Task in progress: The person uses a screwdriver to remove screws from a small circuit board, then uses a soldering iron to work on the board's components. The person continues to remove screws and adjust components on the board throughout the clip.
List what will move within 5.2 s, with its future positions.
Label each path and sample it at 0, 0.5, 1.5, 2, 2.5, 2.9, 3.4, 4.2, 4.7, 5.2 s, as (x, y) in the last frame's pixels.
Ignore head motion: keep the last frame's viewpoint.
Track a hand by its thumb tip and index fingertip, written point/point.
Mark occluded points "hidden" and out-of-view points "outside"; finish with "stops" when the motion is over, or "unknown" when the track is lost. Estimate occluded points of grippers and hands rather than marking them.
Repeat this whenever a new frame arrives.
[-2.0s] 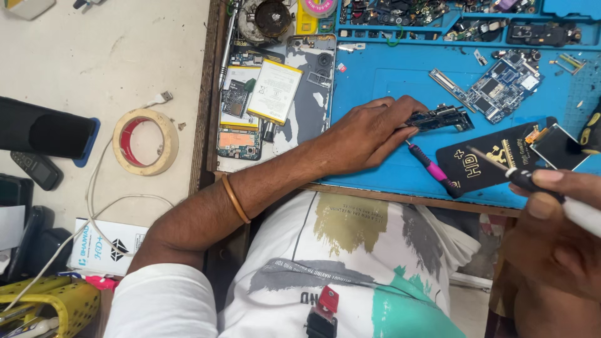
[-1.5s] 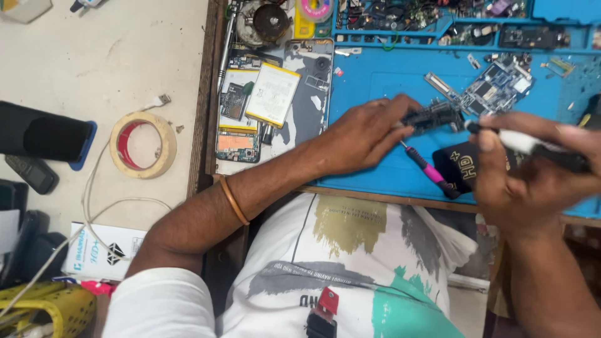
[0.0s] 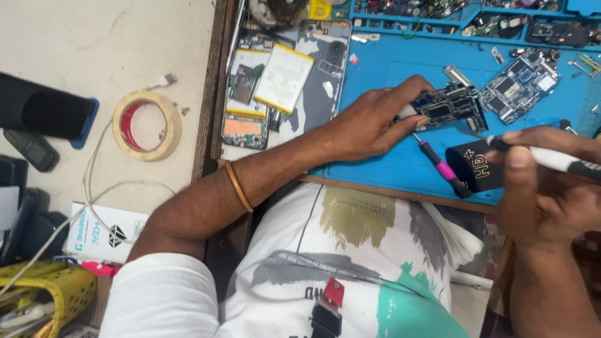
blue circuit board with two white shields: (445, 107) (430, 112) (424, 132) (386, 61) (367, 50) (367, 45) (355, 36) (391, 105) (409, 116) (416, 117)
white and black screwdriver: (545, 157) (569, 145) (543, 132) (532, 126) stops
pink and black screwdriver: (442, 168) (442, 168) (442, 168) (442, 168) (442, 168) (442, 168) (442, 168) (485, 160) (467, 145) (432, 132)
blue L-shaped circuit board with black chips: (516, 86) (516, 86) (516, 86) (516, 86) (516, 86) (516, 86) (506, 80) (532, 96) stops
left hand: (424, 122)/(429, 98) (416, 127)/(420, 107) (411, 143)/(420, 132) (383, 74)/(387, 21) (368, 64)/(367, 21) (359, 40)/(354, 29) (341, 34)/(342, 27) (378, 107)/(394, 69) (400, 145)/(406, 97) (407, 148)/(409, 105)
right hand: (523, 153)/(533, 150) (548, 148)/(542, 144) (459, 160)/(472, 152) (517, 126)/(537, 105) (421, 323)/(410, 324) (431, 245)/(422, 235) (424, 116)/(427, 97) (470, 162)/(484, 155) (467, 146)/(461, 129) (447, 160)/(443, 139)

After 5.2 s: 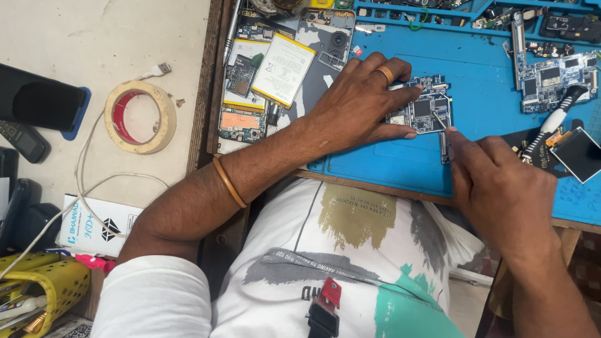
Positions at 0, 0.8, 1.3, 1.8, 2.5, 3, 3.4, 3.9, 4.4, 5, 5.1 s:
pink and black screwdriver: (444, 126) (439, 118) (440, 125) (437, 113) (432, 109) (437, 113) (431, 104) (430, 109) (428, 108) (431, 113) (429, 103)
right hand: (454, 155)/(451, 132) (449, 147)/(444, 127) (451, 147)/(449, 132) (448, 145)/(444, 124) (446, 139)/(441, 123) (452, 146)/(445, 121) (445, 133)/(440, 111) (445, 142)/(439, 119) (441, 137)/(434, 114) stops

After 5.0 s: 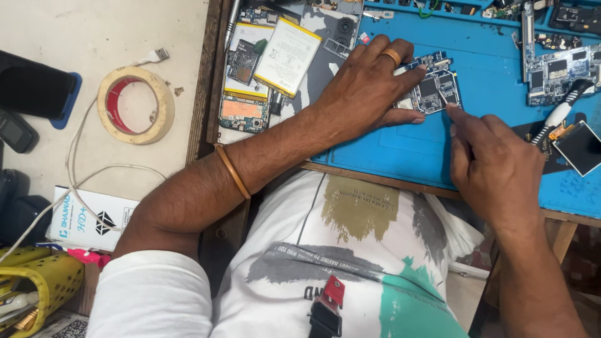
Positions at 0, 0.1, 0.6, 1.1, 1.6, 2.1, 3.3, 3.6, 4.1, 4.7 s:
blue circuit board with two white shields: (428, 86) (429, 84) (430, 86) (431, 86) (433, 86) (435, 85) (432, 99) (432, 99) (427, 96) (428, 96)
pink and black screwdriver: (444, 100) (443, 89) (448, 102) (482, 137) (463, 95) (471, 102) (453, 108) (450, 107) (444, 106) (445, 97)
left hand: (419, 123)/(419, 72) (420, 122)/(419, 71) (420, 124)/(420, 71) (423, 123)/(422, 71) (415, 134)/(418, 70) (403, 138)/(410, 83) (414, 151)/(410, 76) (411, 137)/(414, 74) stops
right hand: (452, 122)/(446, 100) (453, 125)/(447, 103) (458, 121)/(450, 99) (464, 120)/(458, 100) (476, 128)/(471, 108) (484, 127)/(481, 109) (469, 137)/(463, 116) (463, 139)/(457, 115) (460, 143)/(454, 117) (451, 126)/(447, 101)

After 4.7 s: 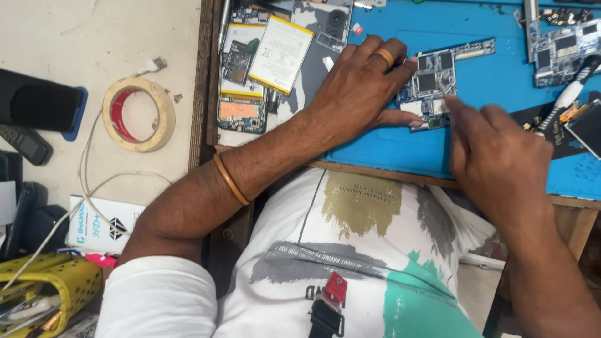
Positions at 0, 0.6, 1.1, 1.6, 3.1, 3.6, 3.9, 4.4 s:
blue circuit board with two white shields: (427, 89) (426, 90) (427, 90) (426, 88) (432, 89) (437, 95) (444, 78) (451, 90)
pink and black screwdriver: (442, 90) (440, 94) (443, 88) (439, 79) (451, 95) (461, 110) (467, 119) (463, 115)
left hand: (415, 129)/(410, 66) (414, 129)/(408, 67) (415, 127)/(411, 64) (417, 127)/(409, 66) (419, 130)/(412, 67) (408, 139)/(404, 78) (417, 133)/(403, 86) (417, 126)/(414, 89)
right hand: (451, 119)/(444, 94) (449, 122)/(442, 97) (452, 120)/(447, 93) (455, 122)/(450, 97) (458, 124)/(452, 97) (479, 130)/(474, 104) (480, 155)/(477, 128) (486, 151)/(476, 125)

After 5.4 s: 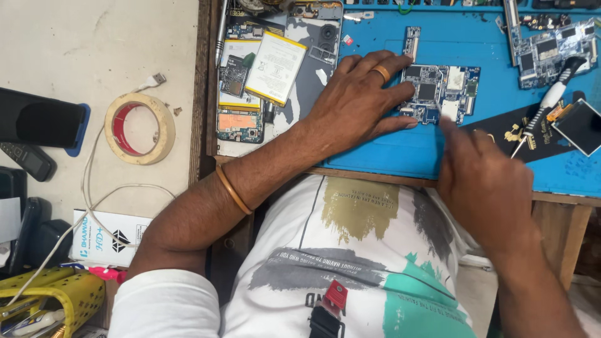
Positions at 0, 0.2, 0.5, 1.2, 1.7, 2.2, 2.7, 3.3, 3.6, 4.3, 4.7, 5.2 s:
blue circuit board with two white shields: (439, 92) (437, 89) (439, 86) (437, 93) (436, 93) (437, 93) (435, 92) (437, 92) (437, 95) (437, 94) (434, 98) (420, 95)
pink and black screwdriver: (439, 109) (437, 107) (440, 107) (436, 97) (437, 108) (435, 96) (437, 101) (438, 102) (439, 108) (440, 114) (476, 147) (471, 151)
left hand: (412, 126)/(406, 94) (410, 124)/(405, 92) (415, 124)/(407, 91) (418, 130)/(410, 82) (417, 132)/(409, 82) (417, 130)/(411, 79) (416, 132)/(410, 83) (418, 131)/(411, 83) (416, 129)/(410, 80) (418, 133)/(412, 81) (412, 139)/(432, 69) (399, 125)/(434, 60)
right hand: (451, 142)/(443, 112) (448, 149)/(441, 119) (455, 149)/(447, 117) (447, 139)/(444, 107) (445, 143)/(439, 110) (445, 138)/(439, 107) (447, 135)/(438, 102) (453, 142)/(444, 114) (448, 138)/(441, 108) (452, 152)/(445, 123) (475, 154)/(475, 129) (490, 189)/(498, 165)

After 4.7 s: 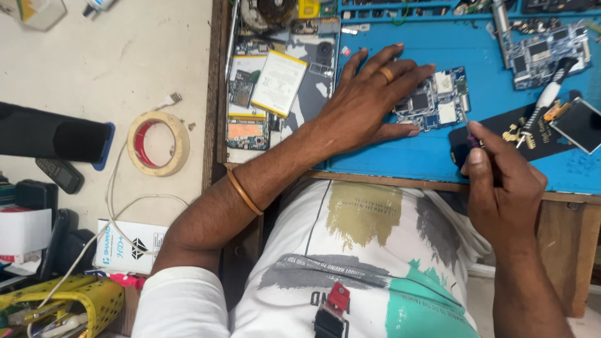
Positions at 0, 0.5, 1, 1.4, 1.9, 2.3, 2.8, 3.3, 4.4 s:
blue circuit board with two white shields: (432, 99) (417, 95) (416, 43) (391, 82) (425, 96) (426, 97) (420, 99) (409, 90) (417, 109)
pink and black screwdriver: (473, 142) (468, 145) (462, 149) (457, 153) (456, 134) (456, 120) (457, 132) (460, 132) (519, 137)
left hand: (413, 138)/(428, 71) (398, 124)/(427, 61) (367, 57)/(399, 29) (372, 108)/(375, 70) (389, 117)/(399, 102) (394, 116)/(401, 117) (396, 122)/(394, 122) (387, 106)/(397, 91) (405, 128)/(409, 111)
right hand: (473, 148)/(472, 125) (488, 180)/(493, 156) (462, 173)/(460, 157) (465, 147)/(461, 136) (441, 121)/(440, 117) (446, 124)/(446, 120) (438, 133)/(437, 127) (436, 135)/(440, 108) (472, 130)/(485, 120)

